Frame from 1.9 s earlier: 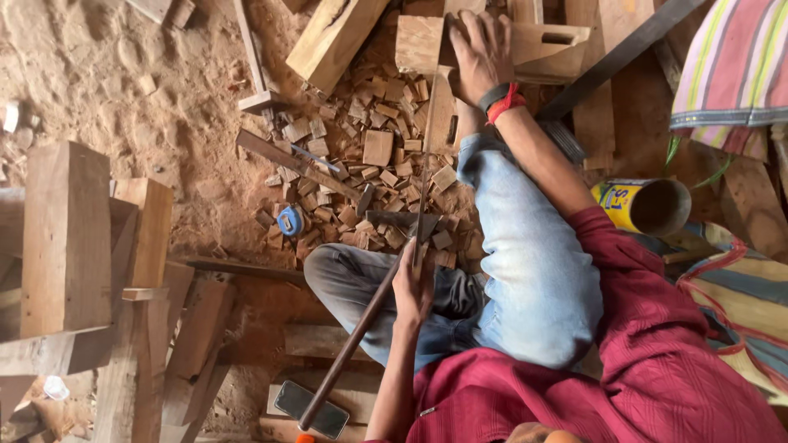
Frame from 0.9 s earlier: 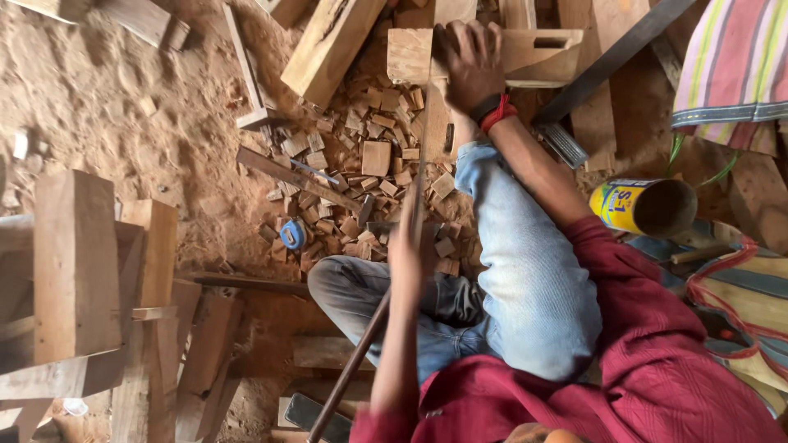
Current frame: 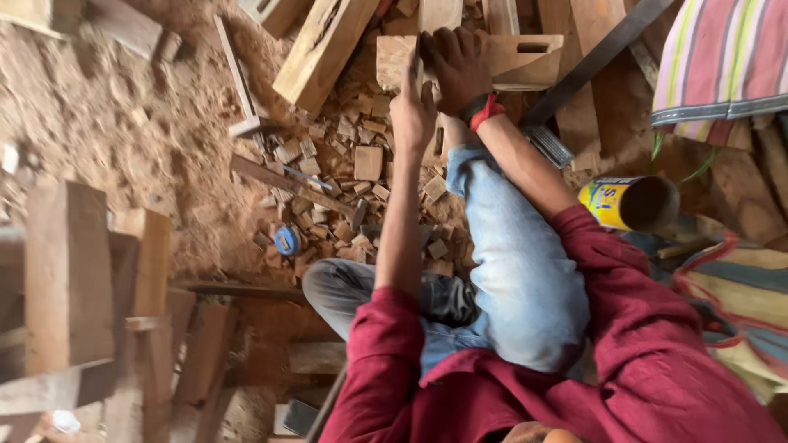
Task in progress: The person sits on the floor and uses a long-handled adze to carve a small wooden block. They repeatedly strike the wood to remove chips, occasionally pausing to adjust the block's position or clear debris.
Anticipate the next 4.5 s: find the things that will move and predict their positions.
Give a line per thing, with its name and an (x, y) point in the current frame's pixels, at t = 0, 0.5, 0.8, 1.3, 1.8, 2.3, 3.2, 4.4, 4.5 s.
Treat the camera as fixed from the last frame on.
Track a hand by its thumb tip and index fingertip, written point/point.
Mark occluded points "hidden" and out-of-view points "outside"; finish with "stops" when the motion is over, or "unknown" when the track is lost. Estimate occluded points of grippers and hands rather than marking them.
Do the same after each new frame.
hand saw with pale wooden handle: (419, 52) (407, 186) (419, 62) (416, 133) (416, 193) (416, 204) (416, 217) (419, 75) (415, 184)
left hand: (428, 79)/(407, 41) (410, 274)/(394, 243) (428, 97)/(411, 65) (422, 212)/(405, 174) (427, 288)/(409, 270) (429, 312)/(407, 288) (428, 338)/(406, 313) (431, 137)/(412, 102) (428, 267)/(409, 241)

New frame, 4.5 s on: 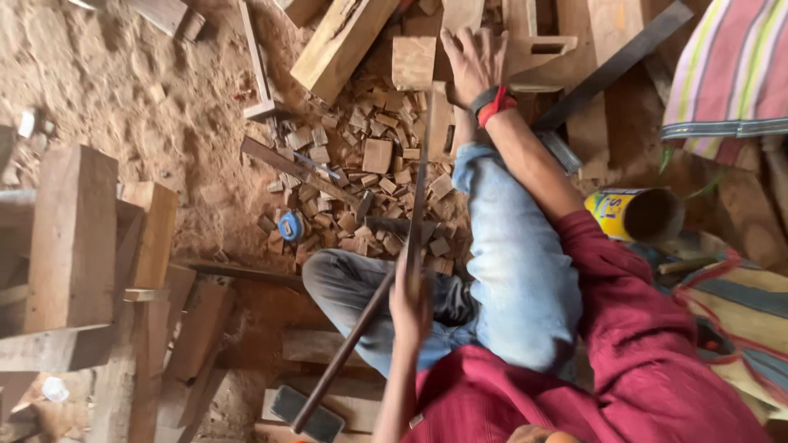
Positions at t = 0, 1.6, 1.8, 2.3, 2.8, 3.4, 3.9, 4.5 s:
hand saw with pale wooden handle: (421, 178) (421, 198) (440, 66) (427, 184) (432, 210) stops
left hand: (428, 262)/(411, 234) (427, 274)/(412, 247) (442, 113)/(427, 70) (435, 285)/(417, 263) (438, 277)/(422, 255) stops
right hand: (449, 66)/(440, 21) (456, 63)/(446, 26) (452, 70)/(446, 19) (458, 87)/(465, 44) (469, 101)/(476, 90) (453, 90)/(461, 78) (451, 93)/(459, 79) (456, 97)/(464, 81)

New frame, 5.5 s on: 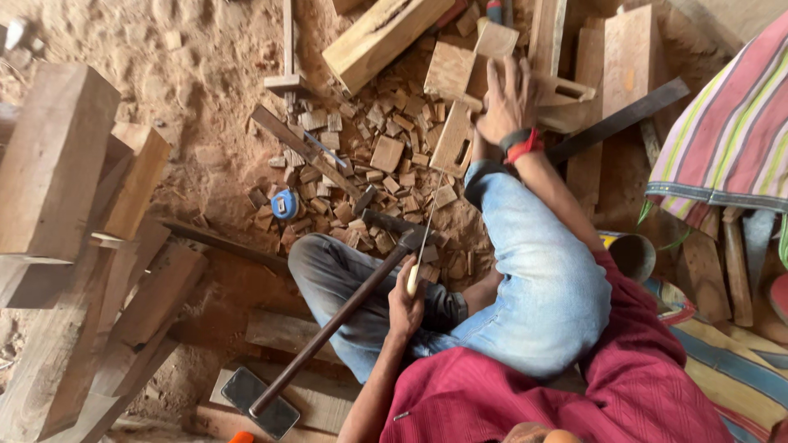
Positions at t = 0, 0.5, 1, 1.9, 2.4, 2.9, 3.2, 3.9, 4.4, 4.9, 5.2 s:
hand saw with pale wooden handle: (432, 209) (429, 210) (431, 211) (437, 193) (448, 173) (439, 184) (436, 186) (448, 139) (440, 192) (468, 86) (422, 214)
left hand: (424, 281)/(413, 259) (422, 287)/(408, 262) (424, 282)/(411, 257) (421, 277)/(413, 247) (428, 261)/(421, 228) (423, 272)/(415, 242) (421, 273)/(409, 243) (445, 202)/(435, 165) (426, 276)/(420, 244) (466, 138)/(456, 94) (407, 303)/(397, 273)
right hand: (480, 114)/(493, 57) (485, 102)/(490, 58) (491, 89)/(488, 53) (485, 71)/(487, 66) (478, 89)/(499, 38) (485, 75)/(490, 50) (479, 82)/(490, 55) (485, 92)/(482, 55) (464, 108)/(477, 64) (468, 86)/(472, 58) (461, 99)/(477, 55)

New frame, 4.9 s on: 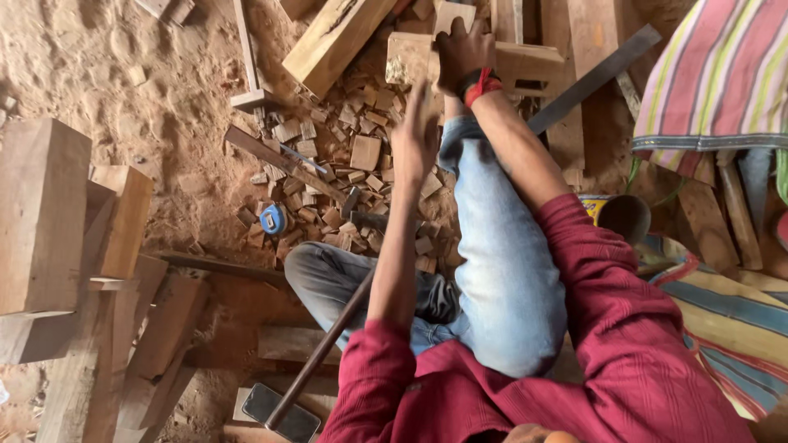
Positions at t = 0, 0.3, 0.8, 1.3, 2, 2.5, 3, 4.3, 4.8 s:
hand saw with pale wooden handle: (430, 71) (405, 207) (417, 131) (427, 62) (428, 68) (406, 170) (417, 131) (407, 198) (429, 73)
left hand: (438, 123)/(418, 82) (404, 298)/(389, 270) (419, 194)/(405, 157) (434, 100)/(417, 60) (428, 121)/(413, 78) (407, 262)/(390, 233) (419, 195)/(405, 164) (412, 274)/(400, 248) (433, 119)/(418, 79)
right hand: (437, 68)/(435, 39) (432, 82)/(441, 34) stops

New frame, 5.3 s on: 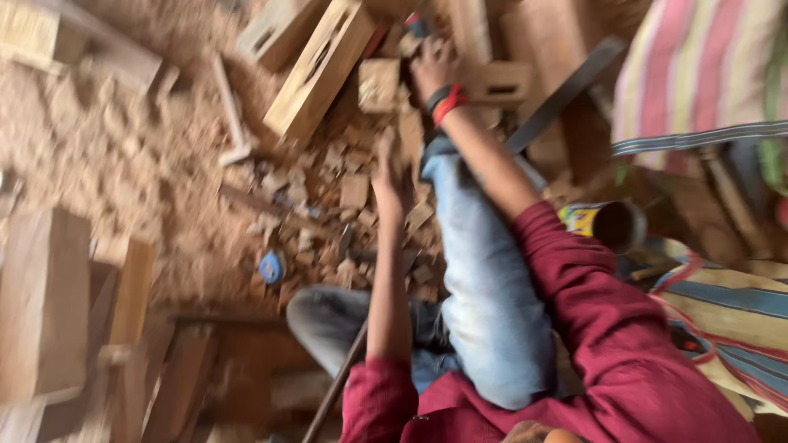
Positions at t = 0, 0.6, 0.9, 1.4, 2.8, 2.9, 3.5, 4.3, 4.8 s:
hand saw with pale wooden handle: (398, 121) (397, 192) (404, 118) (404, 193) (399, 231) (400, 207) (403, 236) (407, 204) (401, 216)
left hand: (406, 169)/(391, 139) (407, 253)/(390, 225) (417, 173)/(399, 144) (419, 263)/(394, 235) (410, 319)/(391, 290) (410, 279)/(391, 242) (414, 316)/(395, 287) (415, 265)/(398, 235) (415, 297)/(398, 267)
right hand: (409, 69)/(406, 48) (406, 74)/(404, 57) (415, 83)/(411, 59) (418, 101)/(415, 57) (416, 94)/(408, 58) (414, 92)/(407, 49) (413, 90)/(407, 43) (421, 84)/(409, 41) (417, 94)/(410, 41)

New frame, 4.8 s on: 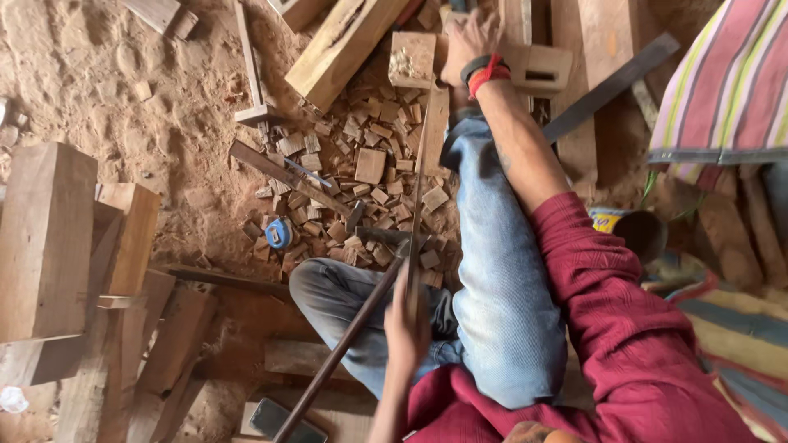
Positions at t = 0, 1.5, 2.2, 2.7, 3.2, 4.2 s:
hand saw with pale wooden handle: (417, 197) (434, 102) (434, 141) (438, 65) (423, 180) (413, 196)
left hand: (421, 280)/(408, 248) (439, 158)/(421, 114) (439, 200)/(422, 161) (441, 104)/(424, 61) (424, 252)/(413, 222) (409, 271)/(394, 237)
right hand: (448, 71)/(448, 12) (459, 56)/(458, 15) (449, 42)/outside (448, 67)/(448, 11) (446, 67)/(445, 13) (460, 63)/(447, 8)

